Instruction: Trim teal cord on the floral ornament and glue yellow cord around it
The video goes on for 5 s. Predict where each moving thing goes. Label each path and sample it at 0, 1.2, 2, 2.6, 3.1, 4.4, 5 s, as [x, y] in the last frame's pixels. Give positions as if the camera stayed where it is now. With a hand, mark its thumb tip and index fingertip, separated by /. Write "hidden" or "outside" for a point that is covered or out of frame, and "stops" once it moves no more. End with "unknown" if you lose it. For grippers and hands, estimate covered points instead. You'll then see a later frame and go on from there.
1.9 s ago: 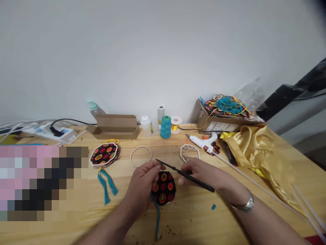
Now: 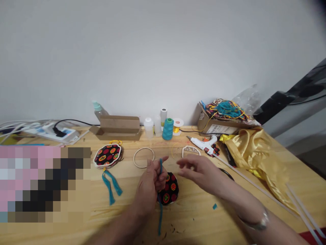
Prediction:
teal tassel cord: [160, 197] [164, 176] [163, 172] [163, 172] [161, 173] [172, 170] [169, 167]
left hand: [152, 157]/[169, 157] [170, 169]/[173, 173] [163, 164]/[168, 165] [163, 163]/[168, 164] [166, 165]/[167, 164] [176, 174]/[173, 187] [173, 169]/[173, 181]
right hand: [180, 171]/[179, 168] [175, 148]/[175, 148] [170, 172]/[166, 178] [171, 172]/[166, 178] [177, 169]/[166, 169] [172, 160]/[178, 167] [172, 160]/[171, 165]

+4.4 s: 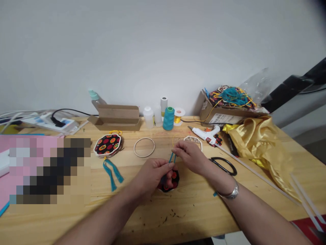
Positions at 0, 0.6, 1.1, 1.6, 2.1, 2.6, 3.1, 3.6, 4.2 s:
left hand: [176, 162]/[173, 175] [173, 158]/[172, 169] [173, 158]/[177, 165] [168, 153]/[172, 157] [170, 154]/[171, 161] [172, 155]/[172, 164] [169, 153]/[170, 161] [168, 154]/[168, 160] [168, 151]/[169, 166]
right hand: [172, 149]/[178, 156] [171, 149]/[171, 154] [174, 148]/[179, 154] [171, 152]/[174, 158] [171, 152]/[173, 158] [171, 151]/[174, 157] [171, 151]/[174, 158] [170, 157]/[170, 160] [173, 155]/[172, 157]

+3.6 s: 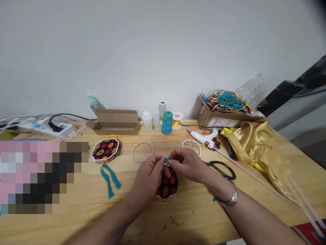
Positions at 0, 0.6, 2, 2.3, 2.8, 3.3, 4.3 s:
teal tassel cord: [166, 161] [165, 163] [160, 154] stops
yellow cord: [171, 145] [171, 145] [171, 145] [171, 145] [170, 139] [176, 125] [190, 93]
left hand: [167, 159]/[167, 165] [166, 156]/[167, 171] [161, 153]/[164, 160] stops
right hand: [169, 162]/[169, 165] [172, 159]/[170, 161] [179, 148]/[178, 151] [178, 143]/[177, 145] [176, 139]/[173, 139] [180, 131]/[178, 133] [190, 89]/[191, 92]

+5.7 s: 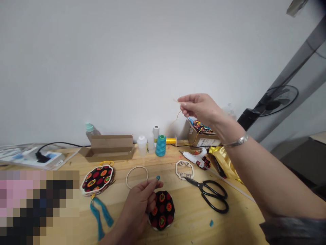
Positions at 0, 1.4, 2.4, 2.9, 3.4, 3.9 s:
yellow cord: [178, 115] [170, 163] [169, 164] [168, 166] stops
left hand: [157, 178]/[161, 188] [164, 182]/[166, 189] [159, 179]/[161, 183] [160, 179]/[161, 183] [159, 179]/[160, 184] [157, 178]/[156, 183]
right hand: [182, 105]/[180, 103] [168, 178]/[166, 182] [165, 181]/[162, 186] [162, 185]/[162, 194] [162, 186]/[162, 193] [169, 186]/[176, 190]

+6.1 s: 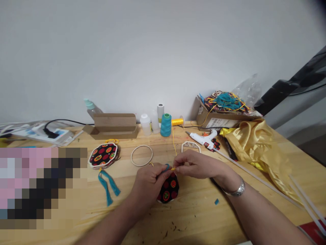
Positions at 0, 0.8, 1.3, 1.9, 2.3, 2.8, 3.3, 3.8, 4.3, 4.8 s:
black scissors: [211, 170] [210, 171] [194, 162] [190, 169] [186, 169] [186, 169] [185, 170] [185, 170] [194, 153] [196, 157]
teal tassel cord: [168, 167] [153, 158] [150, 156] [148, 154] [154, 157] stops
yellow cord: [174, 147] [167, 145] [167, 141] [167, 140] [169, 144] [169, 145] [169, 145] stops
left hand: [172, 170]/[175, 176] [161, 156]/[160, 168] [158, 155]/[157, 166] [155, 153]/[155, 162] [161, 156]/[160, 166] [164, 160]/[164, 169] stops
right hand: [178, 170]/[178, 176] [222, 178]/[214, 168] [188, 175]/[189, 164] [190, 169]/[186, 179] [183, 174]/[183, 184] [182, 173]/[186, 183] [182, 172]/[186, 183] [180, 173]/[187, 183] [191, 156]/[201, 158] [197, 154]/[198, 159]

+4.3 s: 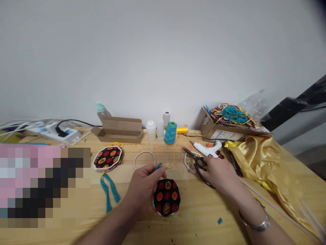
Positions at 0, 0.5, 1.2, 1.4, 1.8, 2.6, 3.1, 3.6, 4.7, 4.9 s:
black scissors: [199, 165] [202, 169] [212, 170] stops
teal tassel cord: [159, 166] [160, 167] [163, 170] [164, 169] [164, 170] [158, 174] [158, 173] [162, 175] [167, 170] [167, 169]
left hand: [167, 165]/[165, 176] [168, 166]/[166, 177] [170, 171]/[169, 181] [170, 171]/[170, 181] [171, 171]/[170, 181] [159, 163]/[166, 175] [159, 162]/[159, 174] [160, 164]/[163, 166] [166, 169]/[168, 178] [166, 169]/[169, 174]
right hand: [195, 167]/[205, 170] [202, 167]/[202, 171] [173, 169]/[168, 166] [173, 169]/[170, 170] [172, 169]/[170, 171] [175, 168]/[176, 173] [173, 172]/[176, 177] [172, 172]/[175, 178] [171, 170]/[172, 178] [172, 168]/[173, 176]

